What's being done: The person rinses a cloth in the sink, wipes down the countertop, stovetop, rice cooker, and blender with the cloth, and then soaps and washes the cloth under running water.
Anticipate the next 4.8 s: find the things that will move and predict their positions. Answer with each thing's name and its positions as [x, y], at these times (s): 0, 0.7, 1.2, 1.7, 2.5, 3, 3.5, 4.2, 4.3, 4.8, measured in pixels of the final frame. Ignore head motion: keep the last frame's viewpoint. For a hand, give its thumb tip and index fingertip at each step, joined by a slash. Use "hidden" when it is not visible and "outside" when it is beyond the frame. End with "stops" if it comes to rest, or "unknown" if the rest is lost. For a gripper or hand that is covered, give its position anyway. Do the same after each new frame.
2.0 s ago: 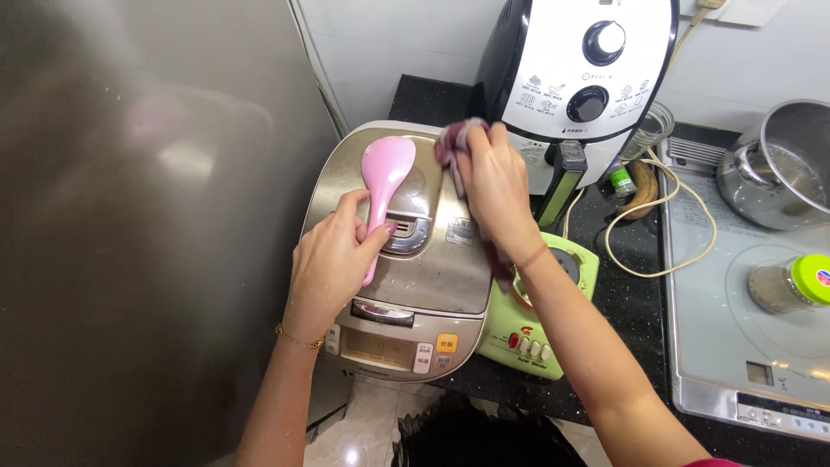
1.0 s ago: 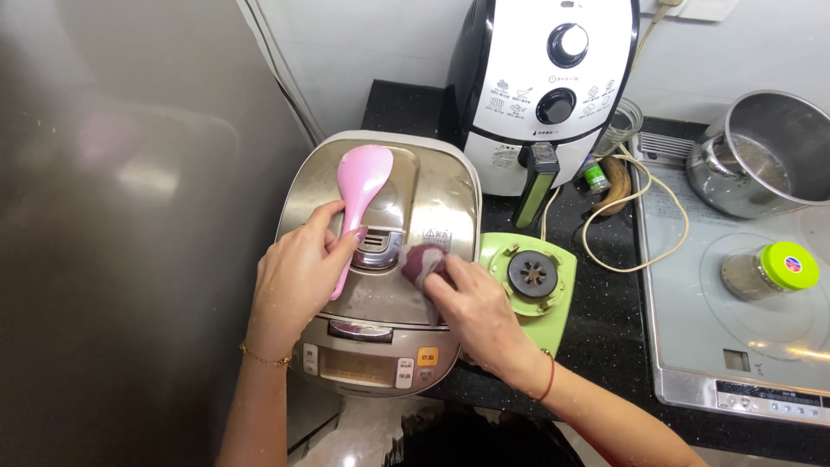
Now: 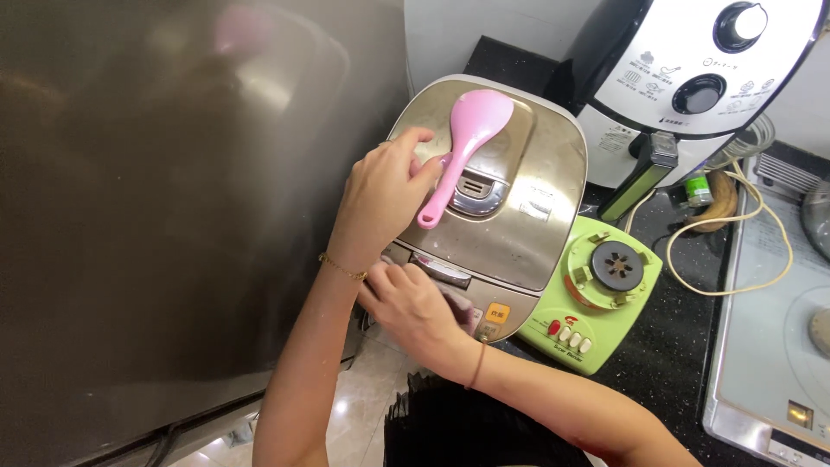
maroon and grey checked cloth: [447, 301] [495, 302] [579, 154] [473, 63] [574, 149] [519, 325] [552, 299] [569, 225] [567, 181] [562, 185]
green blender base: [594, 294] [594, 294] [594, 294] [594, 294] [594, 294] [594, 294] [511, 231] [523, 228] [529, 230] [525, 220]
left hand: [442, 159]/[425, 137] [356, 187]/[347, 164] [333, 204]/[343, 184] [319, 212]/[324, 188] [327, 192]/[338, 178] [417, 326]/[421, 321] [479, 301]/[431, 253] [498, 274]/[458, 213] [502, 275]/[460, 214] [503, 263]/[455, 208]
right hand: [384, 301]/[363, 278] [495, 310]/[507, 303] [589, 157]/[584, 154] [476, 65]/[475, 62] [579, 160]/[582, 146] [534, 338]/[538, 333] [556, 298]/[566, 298] [561, 236]/[570, 233] [562, 198]/[570, 190] [560, 202]/[567, 199]

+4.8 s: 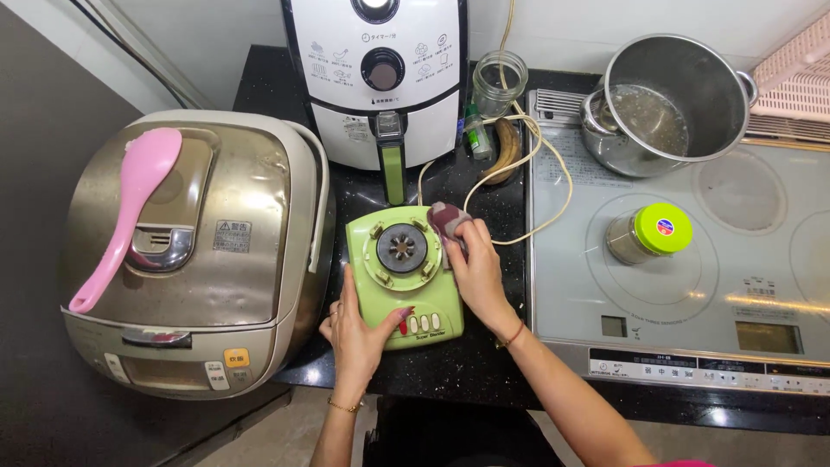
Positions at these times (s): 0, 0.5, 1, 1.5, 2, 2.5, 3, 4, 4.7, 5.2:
maroon and grey checked cloth: [447, 221] [454, 280] [410, 294] [425, 227] [436, 194] [468, 186] [477, 189] [431, 276] [511, 348] [588, 268]
green blender base: [405, 275] [427, 255] [460, 244] [486, 255] [484, 266] [475, 278] [478, 273] [471, 254] [488, 248] [519, 241]
left hand: [407, 313]/[344, 265] [420, 289]/[371, 248] [407, 307]/[401, 295] [444, 255]/[440, 227] [449, 223]/[460, 202] [464, 218]/[480, 206] [443, 220]/[454, 199] [470, 316]/[469, 293] [536, 382]/[549, 369] [517, 287]/[483, 193]
right hand: [449, 240]/[456, 234] [452, 296]/[451, 286] [475, 252]/[470, 232] [483, 219]/[480, 196] [486, 235]/[482, 212] [489, 247]/[498, 246] [504, 240]/[500, 243] [499, 221]/[495, 223] [540, 348]/[520, 336] [579, 293]/[584, 276]

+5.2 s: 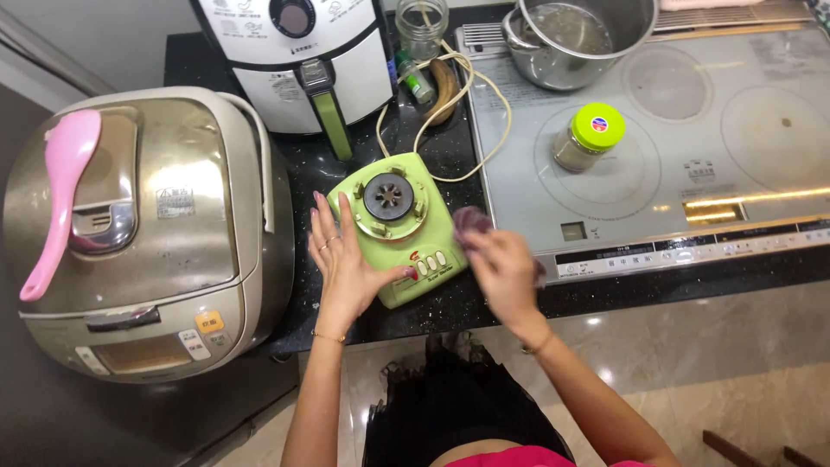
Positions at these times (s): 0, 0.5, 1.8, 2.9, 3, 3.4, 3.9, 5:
maroon and grey checked cloth: [475, 230] [502, 253] [479, 237] [446, 307] [444, 304] [457, 313] [494, 243] [584, 315]
green blender base: [398, 227] [408, 229] [406, 228] [422, 231] [423, 230] [422, 233] [433, 236] [437, 218]
left hand: [412, 273]/[337, 194] [423, 272]/[353, 191] [421, 270]/[358, 188] [422, 260]/[375, 189] [423, 261]/[377, 188] [425, 258]/[374, 187] [430, 262]/[384, 191] [461, 303]/[449, 274]
right hand: [475, 257]/[473, 239] [484, 274]/[479, 258] [461, 267]/[452, 247] [401, 321]/[397, 296] [397, 317]/[395, 290] [423, 343]/[415, 319] [509, 247]/[511, 233] [560, 322]/[559, 310]

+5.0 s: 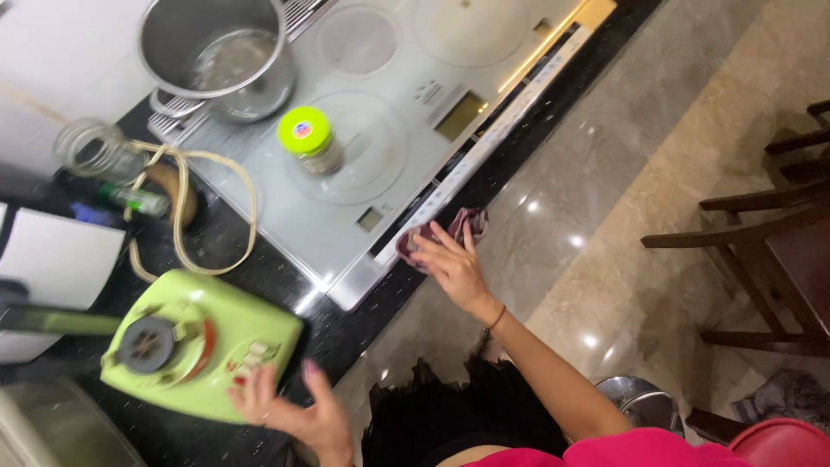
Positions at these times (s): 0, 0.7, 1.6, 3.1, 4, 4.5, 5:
maroon and grey checked cloth: [438, 239] [515, 97] outside outside outside outside outside
left hand: [309, 365]/[266, 366] [536, 199]/[523, 176] outside outside outside outside outside
right hand: [428, 263]/[416, 257] [515, 111]/[507, 102] outside outside outside outside outside

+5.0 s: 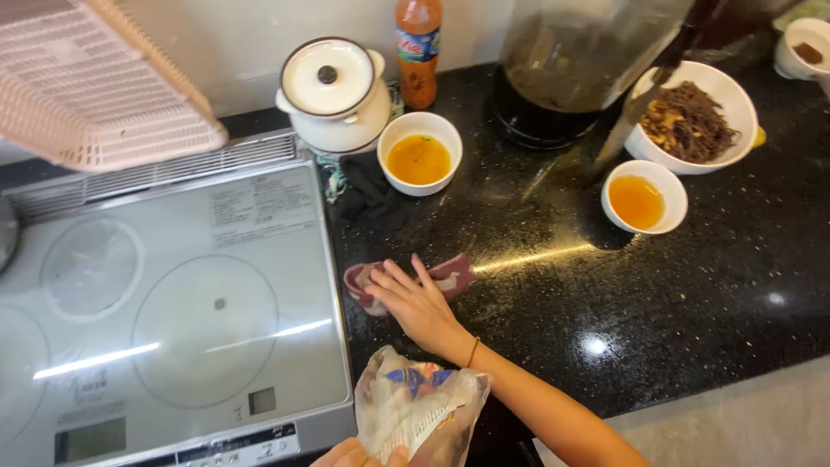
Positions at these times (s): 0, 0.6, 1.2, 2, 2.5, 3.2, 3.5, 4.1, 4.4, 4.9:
maroon and grey checked cloth: [396, 282] [480, 158] [564, 239] [539, 318] [395, 258] [456, 365] [580, 357] [752, 280] [759, 242] [768, 153]
clear plastic bag of food packets: [419, 409] [453, 364] [507, 198] [553, 177] stops
small green lime: [759, 135] [759, 135] [759, 135] [759, 135] [759, 135] [759, 135] [759, 135] [759, 135] [759, 135] [760, 160]
left hand: [403, 443]/[402, 424] [409, 390]/[435, 381] [471, 196]/[485, 176] [524, 240]/[510, 158] [315, 408]/[310, 404] [448, 364]/[445, 353] [549, 374]/[535, 340] [690, 343]/[680, 300] [718, 292]/[710, 252] [686, 135]/[697, 86]
right hand: [394, 304]/[372, 287] [471, 163]/[470, 138] [550, 242]/[558, 216] [525, 330]/[527, 301] [389, 271]/[376, 242] [421, 437]/[402, 423] [565, 393]/[547, 369] [726, 289]/[726, 262] [735, 253]/[736, 225] [751, 167]/[747, 141]

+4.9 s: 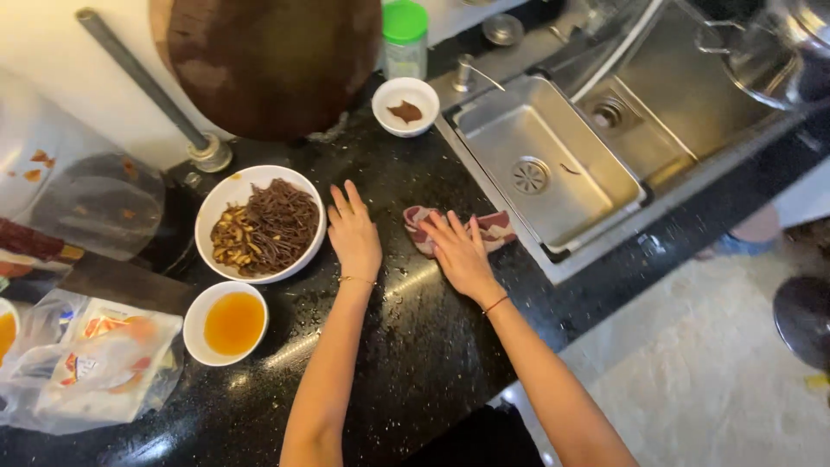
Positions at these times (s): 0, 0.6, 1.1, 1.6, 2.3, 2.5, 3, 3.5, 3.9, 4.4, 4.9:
maroon and grey checked cloth: [447, 230] [441, 186] [424, 168] [389, 250] [443, 349] [532, 301] [688, 218] [795, 177] outside [808, 161] [666, 130]
small green lime: [319, 286] [312, 320] [45, 466] [68, 444] hidden hidden hidden hidden hidden hidden hidden
left hand: [369, 224]/[345, 182] [330, 320]/[276, 300] [76, 445]/outside [97, 432]/outside [388, 364]/[375, 346] [451, 351]/[443, 332] [609, 344]/[612, 324] [636, 293]/[642, 274] [623, 239]/[625, 225] [654, 211]/[655, 195] [660, 108]/[686, 96]
right hand: [436, 247]/[423, 222] [434, 203]/[420, 179] [412, 181]/[399, 157] [383, 272]/[360, 257] [448, 388]/[421, 368] [524, 334]/[507, 305] [670, 235]/[670, 210] [786, 189]/[790, 168] outside [812, 184]/[817, 165] [676, 134]/[653, 126]

